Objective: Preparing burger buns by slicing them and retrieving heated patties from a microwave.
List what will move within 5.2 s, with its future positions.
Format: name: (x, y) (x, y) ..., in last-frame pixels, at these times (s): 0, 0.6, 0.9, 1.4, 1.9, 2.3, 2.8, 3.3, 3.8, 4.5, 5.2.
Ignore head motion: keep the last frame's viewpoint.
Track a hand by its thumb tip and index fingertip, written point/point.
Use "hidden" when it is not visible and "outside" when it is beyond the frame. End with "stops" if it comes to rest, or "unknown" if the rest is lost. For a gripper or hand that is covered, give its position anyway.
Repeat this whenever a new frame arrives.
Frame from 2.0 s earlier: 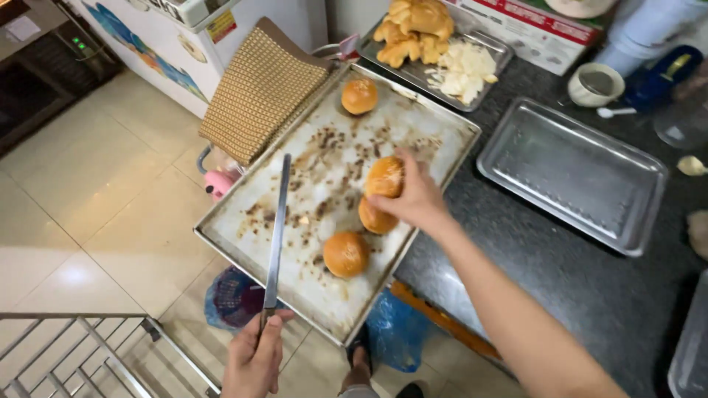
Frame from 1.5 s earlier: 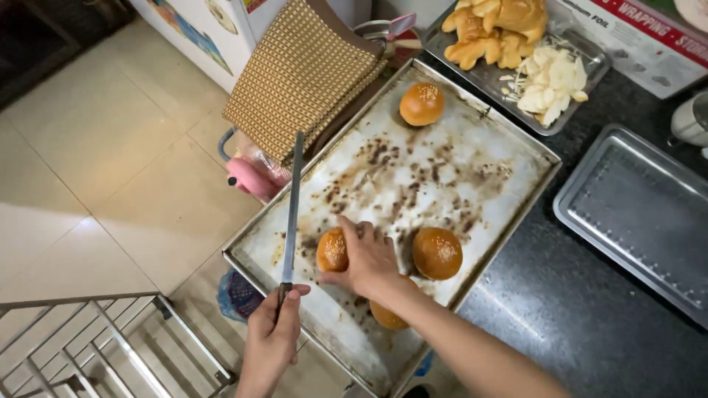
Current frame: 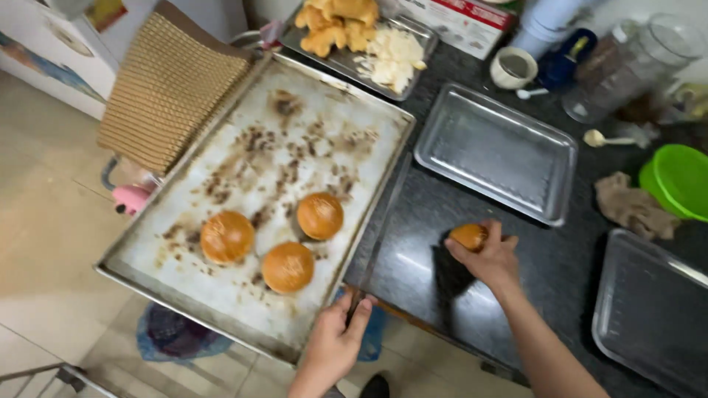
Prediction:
long serrated bread knife: (374, 249) (393, 214) (393, 191) (393, 180) (395, 173) (395, 172) (400, 180) (404, 192) (413, 207) (418, 202) (422, 216)
sesame burger bun: (469, 238) (424, 200) (409, 182) (402, 172) (400, 166) (400, 164) (402, 163) (404, 163) (406, 163) (407, 168) (409, 169)
left hand: (366, 306)/(372, 306) (391, 263)/(404, 265) (394, 240)/(407, 243) (395, 231)/(408, 232) (397, 225)/(410, 225) (400, 223)/(412, 226) (409, 223)/(420, 227) (415, 235)/(423, 243) (424, 246)/(431, 262) (428, 238)/(432, 254) (428, 262)/(432, 276)
right hand: (450, 245)/(484, 227) (426, 218)/(431, 184) (416, 198)/(417, 169) (409, 185)/(413, 156) (408, 178)/(412, 151) (408, 176)/(411, 149) (410, 176)/(413, 150) (410, 173)/(416, 149) (413, 173)/(419, 148) (412, 177)/(418, 153) (412, 178)/(422, 153)

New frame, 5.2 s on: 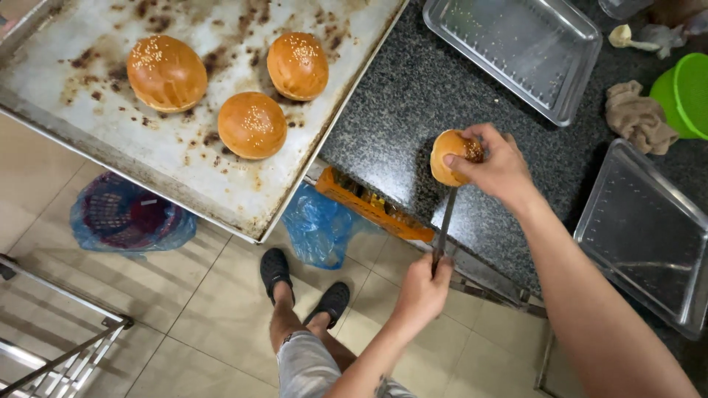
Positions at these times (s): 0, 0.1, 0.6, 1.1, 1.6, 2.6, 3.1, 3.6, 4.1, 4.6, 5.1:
long serrated bread knife: (449, 208) (450, 203) (445, 224) (283, 255) (133, 231) (390, 309) (363, 315) stops
sesame burger bun: (456, 157) (454, 160) (469, 166) (496, 216) (102, 191) outside stops
smaller steel tray: (512, 48) (512, 48) (512, 48) (512, 48) (512, 48) (512, 48) (499, 208) (474, 244) (522, 364) outside outside
larger steel tray: (645, 234) (645, 234) (645, 234) (645, 234) (645, 234) (645, 234) (645, 234) (645, 234) (645, 234) (645, 234) outside
left hand: (449, 262)/(450, 278) (448, 253)/(453, 260) (428, 283)/(427, 298) (255, 352)/(277, 344) (154, 329)/(174, 320) (321, 309)/(332, 292) (405, 229)/(391, 208) (374, 225)/(358, 205) (358, 300)/(351, 296) (433, 362)/(420, 351) (465, 395)/(450, 372)
right hand: (449, 164)/(467, 137) (449, 166)/(468, 139) (461, 164)/(479, 142) (450, 205)/(491, 153) (249, 179)/(267, 102) (537, 286)/(545, 287) (564, 270)/(551, 272) (579, 310)/(551, 306) outside outside outside

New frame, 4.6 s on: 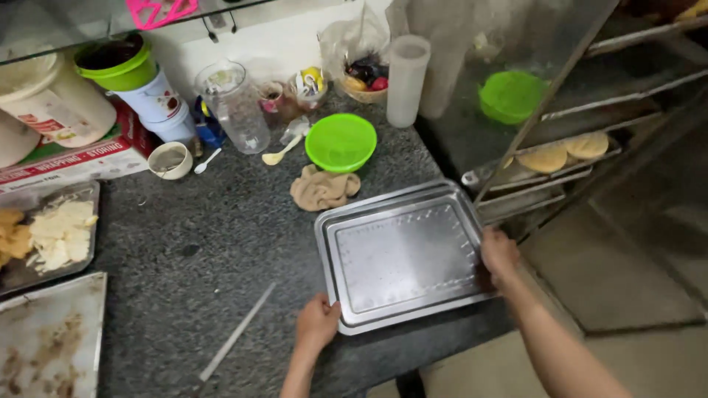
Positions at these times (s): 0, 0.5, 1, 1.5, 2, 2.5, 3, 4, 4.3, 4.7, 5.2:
smaller steel tray: (405, 255) (481, 250) (504, 274) (483, 335) (455, 323) (494, 306) (534, 247) hidden hidden hidden hidden
larger steel tray: (400, 252) (431, 247) (442, 256) (436, 289) (424, 271) (430, 265) (448, 237) hidden hidden hidden hidden
left hand: (336, 307)/(328, 311) (368, 297)/(355, 298) (371, 303)/(358, 294) (342, 290)/(325, 278) (388, 335)/(371, 316) (400, 321)/(376, 310) (400, 275)/(390, 268) outside outside outside outside
right hand: (489, 229)/(489, 240) (499, 233)/(507, 232) (520, 243)/(520, 247) (518, 306)/(520, 316) (479, 322)/(471, 335) (520, 266)/(522, 264) (522, 257)/(513, 258) outside outside outside unknown

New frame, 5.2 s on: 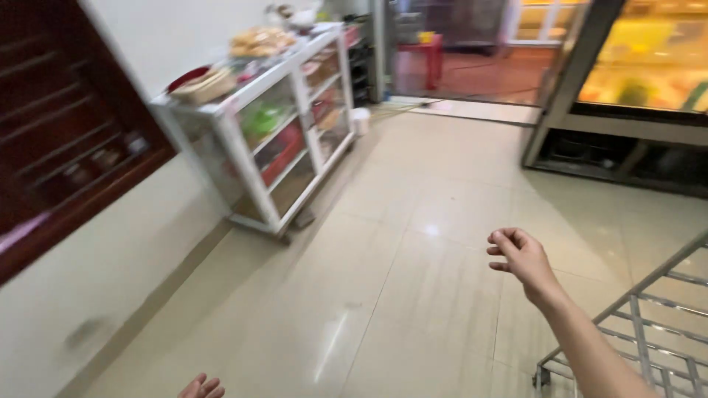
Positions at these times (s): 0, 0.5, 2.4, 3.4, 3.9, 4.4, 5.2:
left hand: (192, 378)/(204, 377) (303, 205)/(309, 204) (401, 61)/(395, 61) (468, 36)/(463, 40) (524, 6)/(520, 11) outside outside
right hand: (498, 235)/(491, 237) (558, 208)/(554, 212) (518, 27)/(513, 31) (599, 17)/(594, 19) (643, 26)/(634, 29) outside outside

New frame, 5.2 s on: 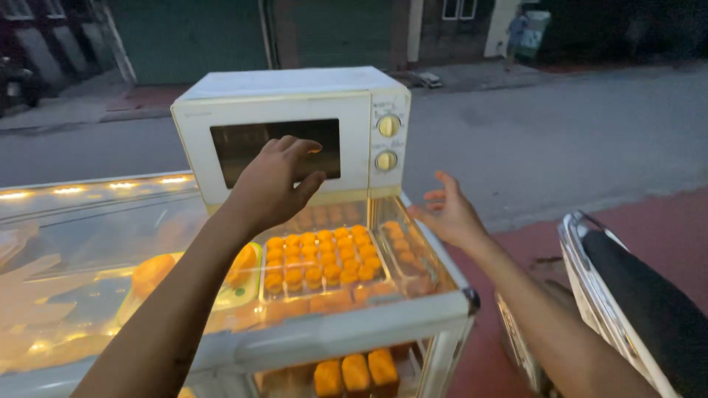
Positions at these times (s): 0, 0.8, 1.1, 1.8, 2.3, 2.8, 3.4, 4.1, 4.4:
white microwave door: (274, 151) (274, 151) (274, 151) (230, 223) (183, 224) (216, 197) (221, 186) (195, 239) (195, 239)
white plate with patties: hidden hidden hidden (332, 133) (332, 133) (313, 135) (308, 136) outside outside
left hand: (318, 177)/(317, 150) (367, 120)/(362, 86) (376, 124)/(365, 85) (226, 194)/(256, 169) (90, 213)/(166, 184) (146, 184)/(211, 171) (176, 173)/(227, 153) outside/(188, 349) outside
right hand: (411, 212)/(440, 174) (379, 204)/(393, 179) (385, 198)/(399, 189) (398, 126)/(409, 152) (429, 123)/(404, 136) (342, 146)/(338, 152) (359, 161)/(354, 159) (484, 362)/(470, 324) outside/(403, 370)

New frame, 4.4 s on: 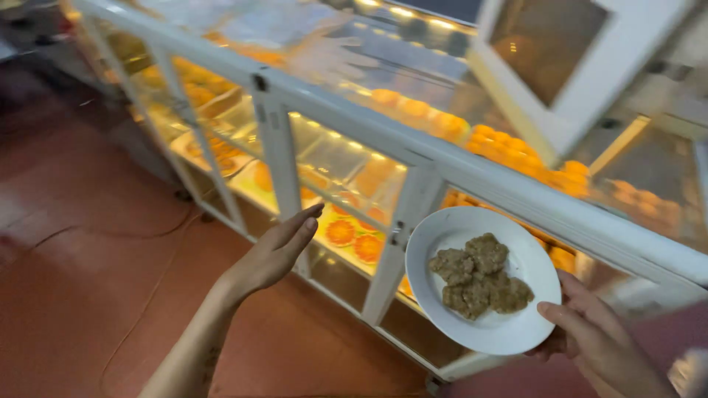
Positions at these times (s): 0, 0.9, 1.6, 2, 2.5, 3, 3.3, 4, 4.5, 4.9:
white plate with patties: (482, 280) (93, 190) outside outside hidden hidden hidden hidden hidden hidden
left hand: (311, 226)/(319, 208) outside outside outside outside unknown
right hand: (547, 313)/(536, 276) (183, 199)/(180, 190) outside outside unknown

